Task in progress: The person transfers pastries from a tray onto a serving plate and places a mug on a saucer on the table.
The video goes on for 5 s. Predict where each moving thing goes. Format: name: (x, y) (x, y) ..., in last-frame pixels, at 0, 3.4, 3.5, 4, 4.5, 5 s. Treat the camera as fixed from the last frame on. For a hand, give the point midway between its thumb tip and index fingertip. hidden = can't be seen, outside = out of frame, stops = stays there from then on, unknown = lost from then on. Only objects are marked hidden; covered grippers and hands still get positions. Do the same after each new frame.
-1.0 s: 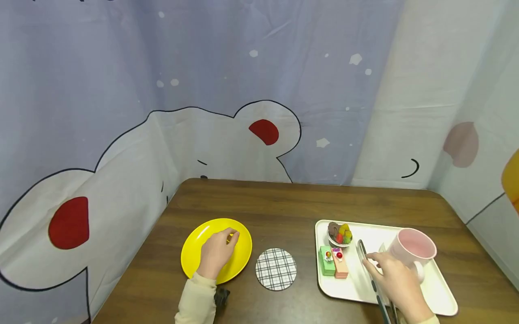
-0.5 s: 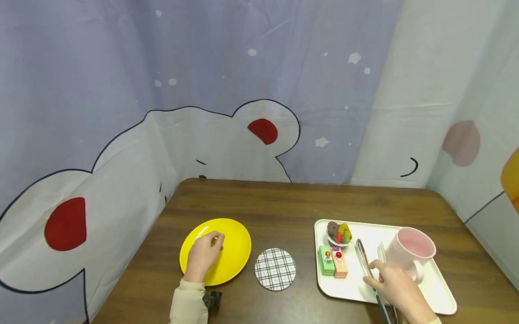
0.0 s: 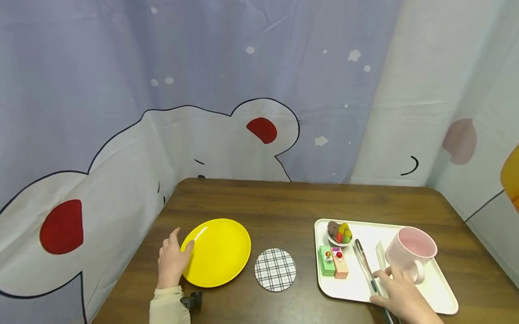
metal tongs: (380, 282) (370, 296) (369, 295) (370, 296) (367, 290) (346, 282)
pink cake slice: (340, 264) (341, 255) (342, 255) (343, 255) (340, 247) (319, 239)
left hand: (184, 234) (182, 247) stops
right hand: (366, 284) (379, 308) (378, 306) (379, 307) (380, 305) (357, 297)

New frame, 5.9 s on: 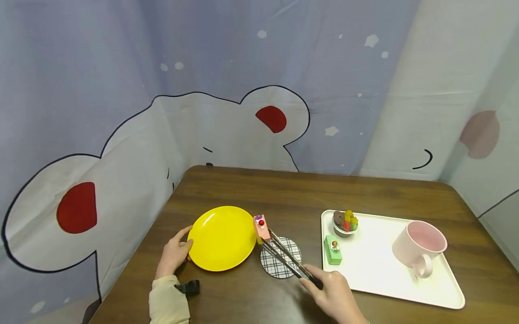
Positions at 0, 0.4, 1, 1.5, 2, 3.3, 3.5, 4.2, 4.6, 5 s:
metal tongs: (289, 261) (270, 263) (257, 266) (255, 268) (258, 270) (323, 264) (336, 261) (355, 280) stops
pink cake slice: (261, 228) (240, 235) (227, 240) (225, 242) (226, 246) stops
right hand: (298, 271) (276, 271) (262, 272) (259, 273) (264, 279) (328, 275) (339, 275) (358, 289) stops

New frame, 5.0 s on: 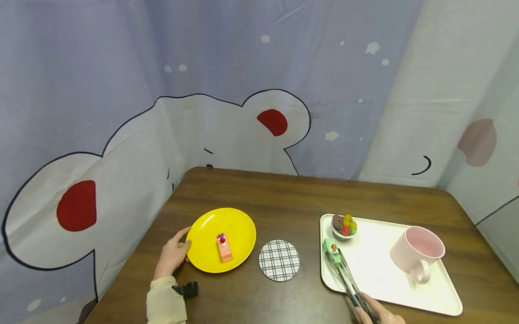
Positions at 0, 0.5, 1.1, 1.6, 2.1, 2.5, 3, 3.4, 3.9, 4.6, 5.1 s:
metal tongs: (352, 287) (354, 281) (345, 278) (330, 273) (310, 267) (289, 259) (272, 255) (265, 256) (262, 261) (263, 262) (268, 258)
green cake slice: (332, 252) (337, 246) (327, 243) (313, 239) (289, 234) (268, 227) (250, 228) (243, 230) (238, 236) stops
right hand: (354, 295) (359, 293) (351, 290) (338, 287) (315, 278) (295, 269) (277, 264) (268, 262) (263, 264) (265, 266) (270, 267)

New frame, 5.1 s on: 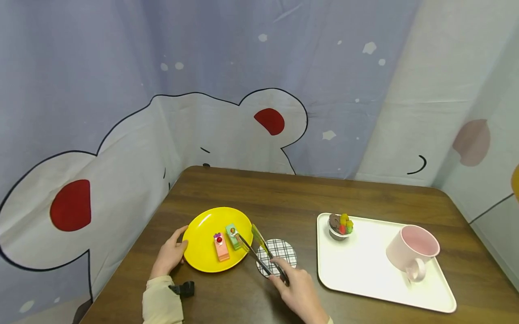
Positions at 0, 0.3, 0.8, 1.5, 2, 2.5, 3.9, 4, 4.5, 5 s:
metal tongs: (265, 257) (272, 254) (294, 255) (342, 255) (360, 260) (356, 264) (350, 259) (350, 259) (348, 259) (348, 254)
right hand: (267, 266) (273, 266) (296, 262) (341, 259) (357, 263) (352, 261) (345, 270) (345, 270) (343, 268) (343, 265)

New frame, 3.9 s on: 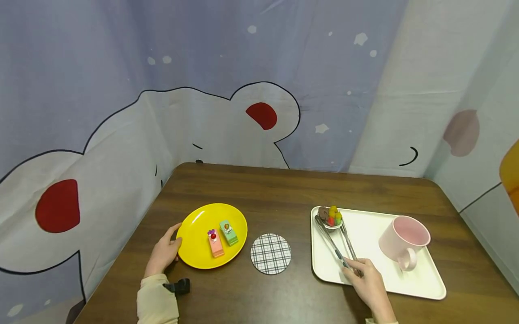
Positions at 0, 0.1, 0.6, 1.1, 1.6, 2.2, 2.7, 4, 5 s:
metal tongs: (344, 252) (344, 252) (342, 251) (341, 247) (329, 244) (279, 246) (267, 246) (249, 252) (250, 252)
round fruit-topped chocolate pastry: (330, 218) (330, 218) (326, 217) (328, 214) (315, 210) (260, 218) (246, 217) (226, 226) (226, 226)
right hand: (339, 262) (339, 262) (337, 260) (337, 258) (324, 256) (280, 258) (266, 255) (247, 262) (251, 253)

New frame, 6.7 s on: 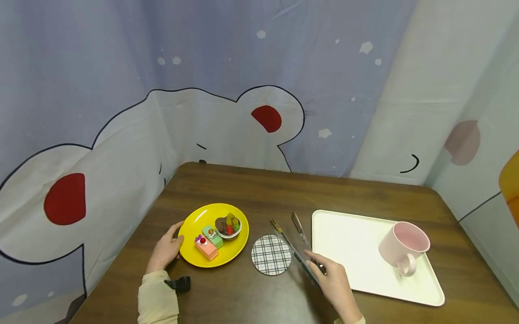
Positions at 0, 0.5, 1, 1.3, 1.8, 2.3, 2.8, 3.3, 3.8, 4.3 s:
metal tongs: (302, 249) (326, 250) (345, 254) (354, 260) (356, 262) (357, 263) (359, 266) stops
right hand: (302, 255) (323, 257) (340, 258) (351, 261) (355, 263) (356, 268) (357, 269) (382, 262) (408, 264) (399, 265)

